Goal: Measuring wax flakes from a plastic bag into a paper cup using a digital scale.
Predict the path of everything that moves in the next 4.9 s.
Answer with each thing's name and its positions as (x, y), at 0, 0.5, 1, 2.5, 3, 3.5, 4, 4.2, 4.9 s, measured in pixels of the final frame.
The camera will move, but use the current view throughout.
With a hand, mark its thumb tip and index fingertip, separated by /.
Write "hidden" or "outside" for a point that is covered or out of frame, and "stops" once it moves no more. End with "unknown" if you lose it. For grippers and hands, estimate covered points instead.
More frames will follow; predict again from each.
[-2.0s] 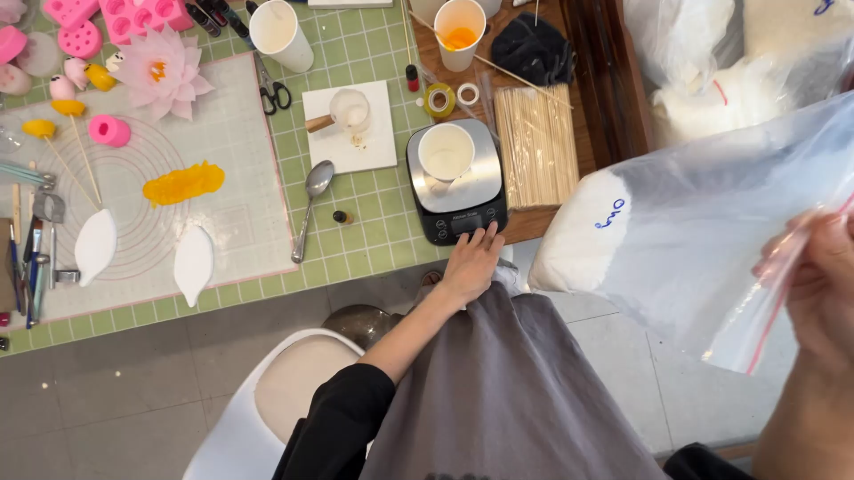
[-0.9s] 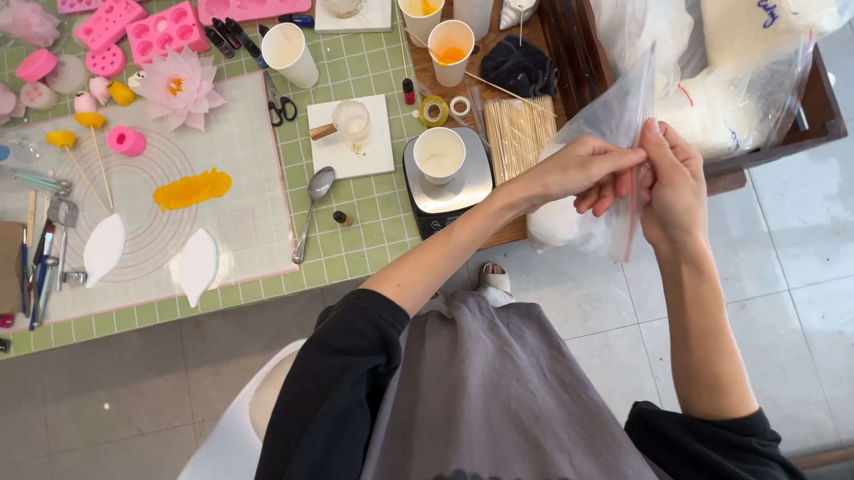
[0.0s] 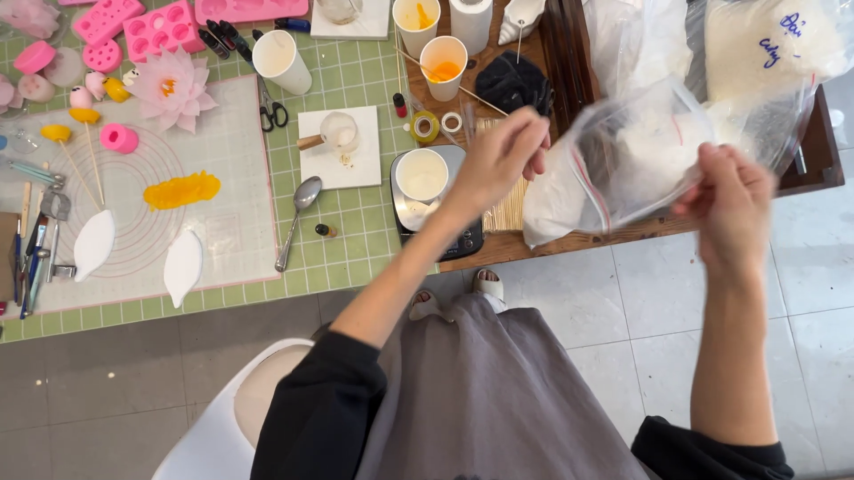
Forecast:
clear zip bag of white wax flakes: (614, 167) (583, 178) (544, 134) (255, 222) (272, 230) (302, 226) (297, 228) (295, 230) (312, 224)
white paper cup: (422, 177) (422, 177) hidden (420, 195) (435, 197) stops
left hand: (542, 129)/(543, 150) (572, 273)/(511, 204) (472, 258)/(459, 201) (206, 297)/(210, 264) (223, 294)/(217, 265) (240, 277)/(227, 248) (235, 281)/(219, 251) (237, 281)/(219, 251) (257, 264)/(222, 229)
right hand: (717, 147)/(706, 175) (693, 176)/(669, 214) (803, 193)/(721, 170) (435, 205)/(455, 181) (451, 195)/(457, 183) (387, 284)/(387, 254) (357, 292)/(359, 238) (366, 271)/(363, 230) (392, 235)/(363, 223)

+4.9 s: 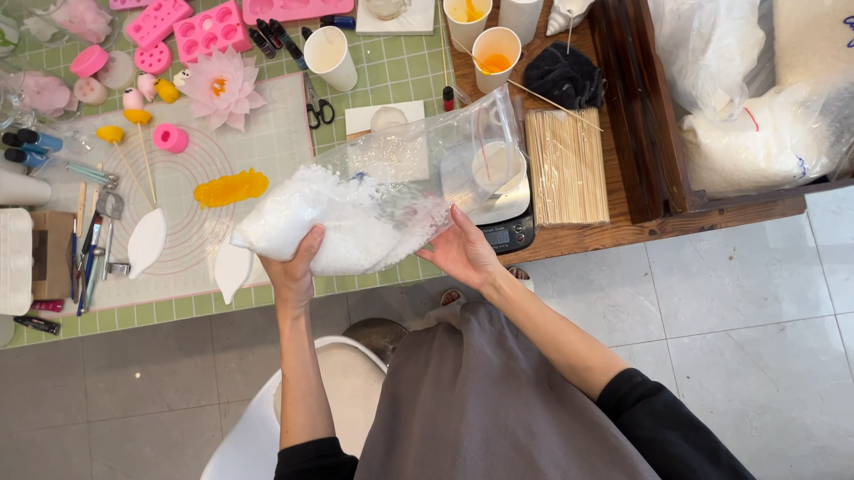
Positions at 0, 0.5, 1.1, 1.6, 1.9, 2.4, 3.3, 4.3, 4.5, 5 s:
clear zip bag of white wax flakes: (374, 193) (379, 189) (378, 188) (379, 186) (381, 185) stops
left hand: (321, 231)/(287, 197) (322, 227)/(287, 194) (320, 224)/(288, 190) (322, 221)/(290, 184) (323, 221)/(290, 184) (324, 221)/(288, 183) (327, 216)/(291, 177) (330, 210)/(292, 171) (330, 211)/(294, 175) (324, 210)/(287, 172)
right hand: (453, 205)/(420, 195) (441, 219)/(417, 204) (426, 232)/(412, 210) (427, 229)/(413, 206) (428, 228)/(414, 207) (436, 223)/(421, 202) (442, 217)/(426, 199) (457, 207)/(431, 195) (462, 206)/(437, 193) (470, 202)/(443, 191)

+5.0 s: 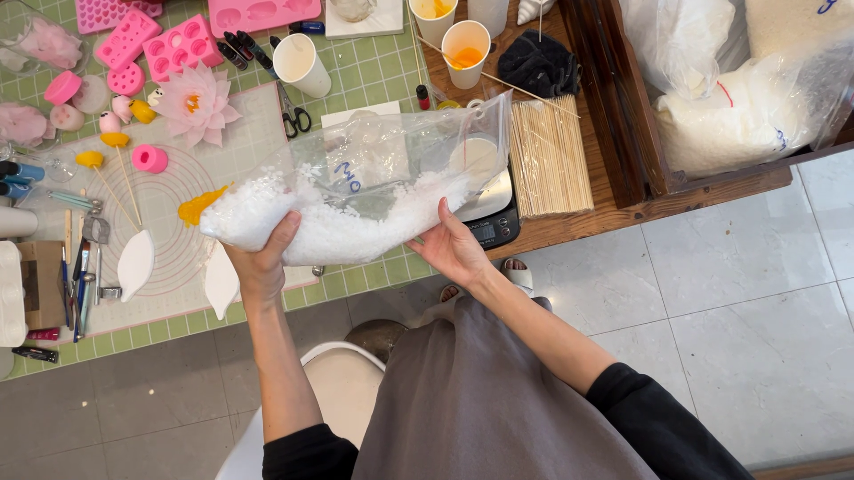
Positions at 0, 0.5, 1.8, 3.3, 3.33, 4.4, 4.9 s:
clear zip bag of white wax flakes: (358, 189) (355, 187) (353, 187) (348, 197) (348, 197) (354, 205) (339, 203)
left hand: (295, 219)/(255, 185) (291, 217)/(257, 185) (290, 220)/(258, 189) (281, 231)/(253, 201) (281, 233)/(254, 204) (294, 244)/(282, 221) (280, 249)/(270, 227)
right hand: (444, 199)/(418, 190) (447, 194)/(417, 186) (444, 197)/(418, 186) (437, 204)/(418, 187) (436, 204)/(418, 186) (431, 213)/(419, 199) (413, 222)/(402, 205)

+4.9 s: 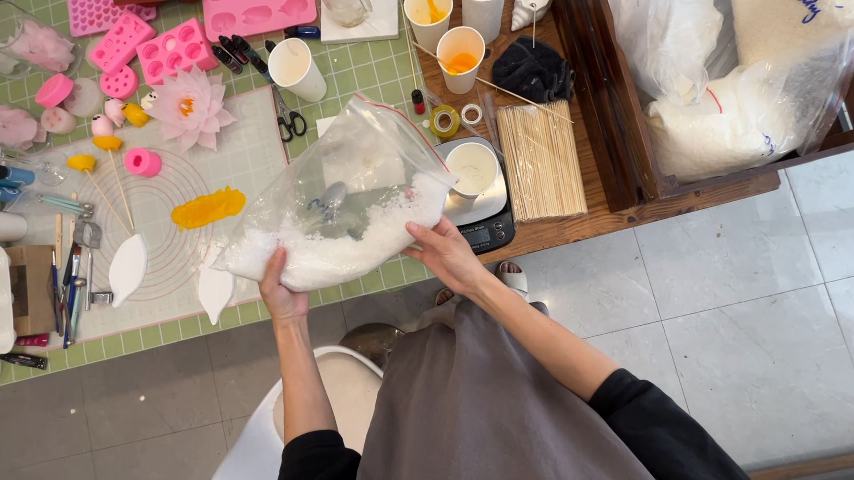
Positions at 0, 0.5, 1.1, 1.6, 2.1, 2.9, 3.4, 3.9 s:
clear zip bag of white wax flakes: (340, 207) (342, 207) (341, 205) (349, 199) (347, 198) (348, 190) stops
left hand: (281, 252)/(271, 231) (281, 254)/(272, 233) (275, 250)/(248, 225) (279, 242)/(250, 216) (278, 239)/(248, 213) (282, 232)/(246, 201) stops
right hand: (414, 225)/(403, 208) (412, 224)/(400, 209) (428, 211)/(411, 191) (438, 205)/(417, 191) (446, 200)/(419, 191) (452, 197)/(429, 185) stops

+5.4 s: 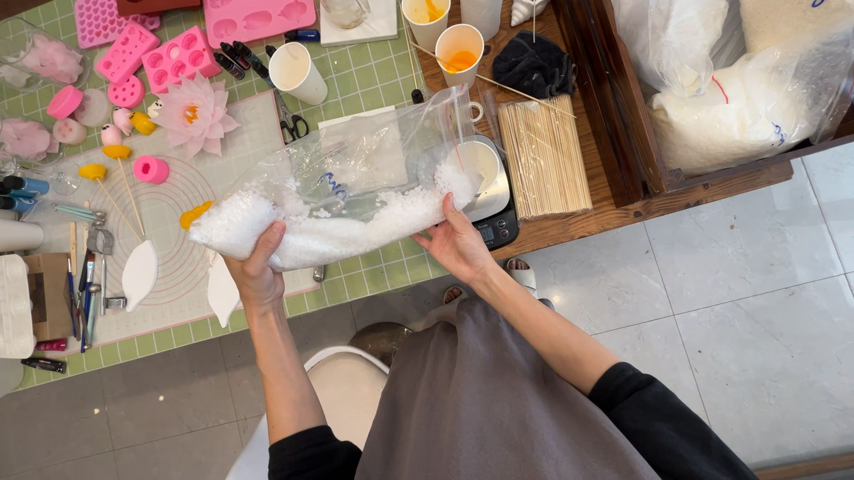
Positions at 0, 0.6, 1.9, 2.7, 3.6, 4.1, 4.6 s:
clear zip bag of white wax flakes: (344, 187) (345, 189) (346, 189) (345, 194) (325, 204) (321, 205) (333, 222)
left hand: (277, 229)/(240, 196) (279, 229)/(243, 199) (281, 229)/(247, 198) (279, 241)/(255, 218) (276, 263)/(272, 241) (271, 264)/(267, 240) (341, 267)/(352, 244)
right hand: (450, 195)/(428, 185) (457, 195)/(430, 188) (456, 194)/(433, 188) (450, 198)/(429, 189) (410, 210)/(399, 185) (405, 214)/(395, 190) (371, 252)/(367, 221)

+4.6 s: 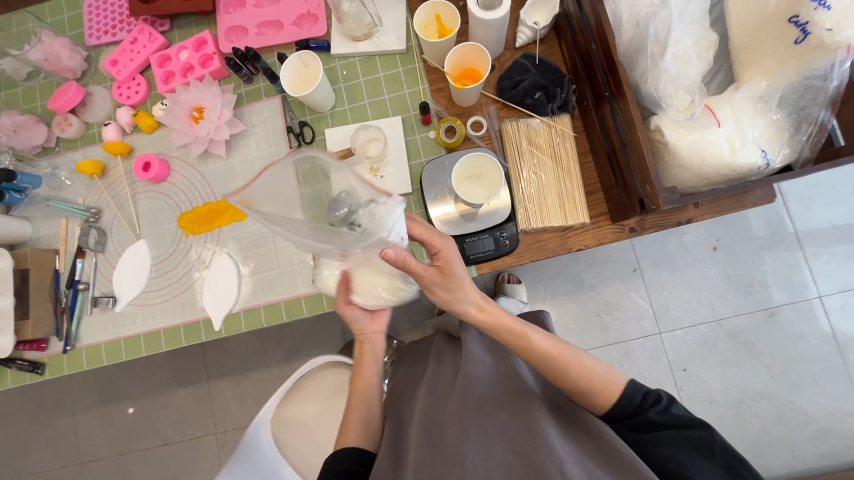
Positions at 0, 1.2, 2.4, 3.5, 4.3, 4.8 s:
clear zip bag of white wax flakes: (340, 227) (352, 249) (370, 255) (368, 289) (395, 299) (410, 305)
left hand: (343, 274)/(353, 251) (299, 251)/(309, 233) (268, 246)/(290, 238) (308, 304)/(294, 284) (367, 286)/(367, 289) (393, 283)/(394, 283)
right hand: (384, 256)/(380, 226) (388, 240)/(374, 220) (519, 161)/(523, 158) (427, 271)/(418, 255) (420, 284)/(422, 275) (423, 281)/(420, 276)

